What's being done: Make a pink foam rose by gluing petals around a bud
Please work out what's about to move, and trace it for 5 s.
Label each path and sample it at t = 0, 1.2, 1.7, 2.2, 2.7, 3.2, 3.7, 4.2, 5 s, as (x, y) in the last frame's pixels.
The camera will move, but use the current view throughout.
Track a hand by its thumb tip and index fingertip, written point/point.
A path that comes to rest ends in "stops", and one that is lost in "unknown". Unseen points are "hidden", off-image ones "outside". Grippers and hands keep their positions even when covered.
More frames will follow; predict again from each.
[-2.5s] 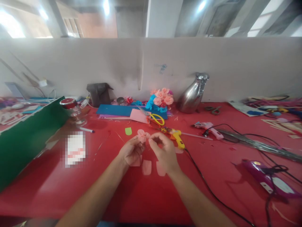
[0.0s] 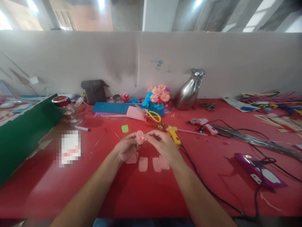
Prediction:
right hand: (147, 135)/(145, 137) (145, 141)/(145, 145) (146, 140)/(144, 141) (146, 141)/(145, 142) (146, 140)/(145, 141) (147, 139)/(147, 140) (147, 139)/(146, 139) (145, 139)/(145, 137) (144, 137)/(144, 134)

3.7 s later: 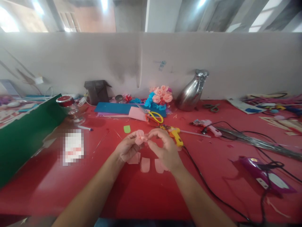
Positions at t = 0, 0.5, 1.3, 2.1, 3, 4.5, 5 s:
right hand: (149, 140)/(149, 140) (148, 140)/(148, 138) (147, 138)/(147, 135) (146, 146)/(140, 138) (146, 140)/(145, 138) (146, 144)/(141, 141) (151, 143)/(149, 139)

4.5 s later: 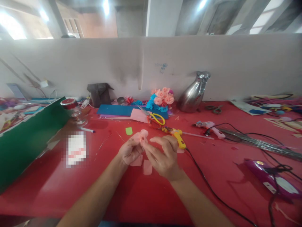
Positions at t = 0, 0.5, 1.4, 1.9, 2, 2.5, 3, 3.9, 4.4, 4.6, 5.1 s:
pink foam rose: (142, 137) (141, 138) (144, 140) (147, 142) (148, 142) (148, 142) (144, 137) (141, 132) stops
left hand: (142, 141)/(140, 134) (142, 140)/(138, 138) (145, 142)/(145, 139) (148, 145)/(147, 140) (147, 144)/(147, 140) (147, 144)/(147, 142) (143, 141)/(142, 136) (139, 137)/(138, 130) stops
right hand: (149, 147)/(143, 144) (153, 145)/(152, 141) (151, 137)/(150, 141) (153, 136)/(152, 142) (154, 135)/(152, 142) (152, 137)/(150, 141) (153, 139)/(152, 141) (154, 168)/(149, 171) (149, 163)/(149, 164) (149, 167)/(147, 173) (151, 165)/(149, 169)

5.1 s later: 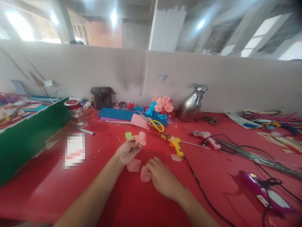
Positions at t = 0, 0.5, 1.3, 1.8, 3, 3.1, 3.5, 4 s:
yellow hot glue gun: (176, 144) (176, 144) (176, 144) (176, 144) (187, 139) (186, 140) (173, 147) (169, 148)
pink foam petal: (145, 174) (144, 174) (154, 151) (151, 143) (149, 150) stops
left hand: (140, 143)/(138, 137) (140, 143)/(140, 138) (138, 140)/(137, 138) (142, 142)/(143, 140) (138, 143)/(140, 141) stops
right hand: (149, 172)/(147, 176) (145, 172)/(145, 176) (154, 151)/(154, 154) (155, 144)/(152, 144) (182, 139)/(182, 137) (178, 144)/(178, 141) (169, 150)/(168, 150) (166, 153)/(165, 147)

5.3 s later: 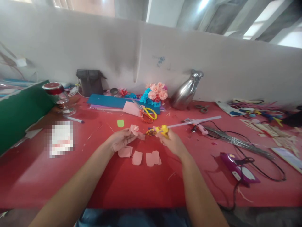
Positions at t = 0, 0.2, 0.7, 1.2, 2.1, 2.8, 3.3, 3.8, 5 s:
pink foam rose: (134, 130) (134, 129) (135, 130) (133, 125) (132, 121) stops
yellow hot glue gun: (162, 131) (167, 128) (165, 133) (167, 133) (170, 132) stops
pink foam petal: (141, 136) (141, 136) (145, 137) (148, 125) (142, 121) (142, 122) (141, 123) stops
left hand: (131, 131)/(134, 130) (131, 131)/(133, 128) (131, 131)/(137, 128) (130, 130)/(130, 126) (135, 126)/(132, 125) (136, 127)/(133, 125) stops
right hand: (158, 135)/(161, 135) (163, 129)/(164, 131) (154, 132)/(153, 126) (150, 123)/(148, 124) (143, 122)/(144, 124) (142, 123)/(141, 124) (141, 123)/(138, 125) (141, 125)/(137, 124) (136, 126)/(134, 122)

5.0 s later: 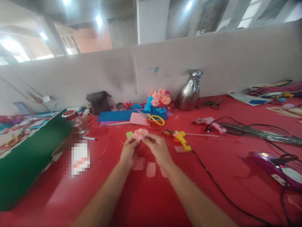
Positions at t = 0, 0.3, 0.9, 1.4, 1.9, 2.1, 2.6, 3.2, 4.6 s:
right hand: (141, 137)/(140, 133) (142, 137)/(140, 134) (141, 139)/(140, 135) (143, 137)/(143, 134) (145, 136)/(146, 136) (144, 137)/(145, 135) (143, 137)/(143, 136) (143, 138)/(142, 136) (150, 134)/(150, 136)

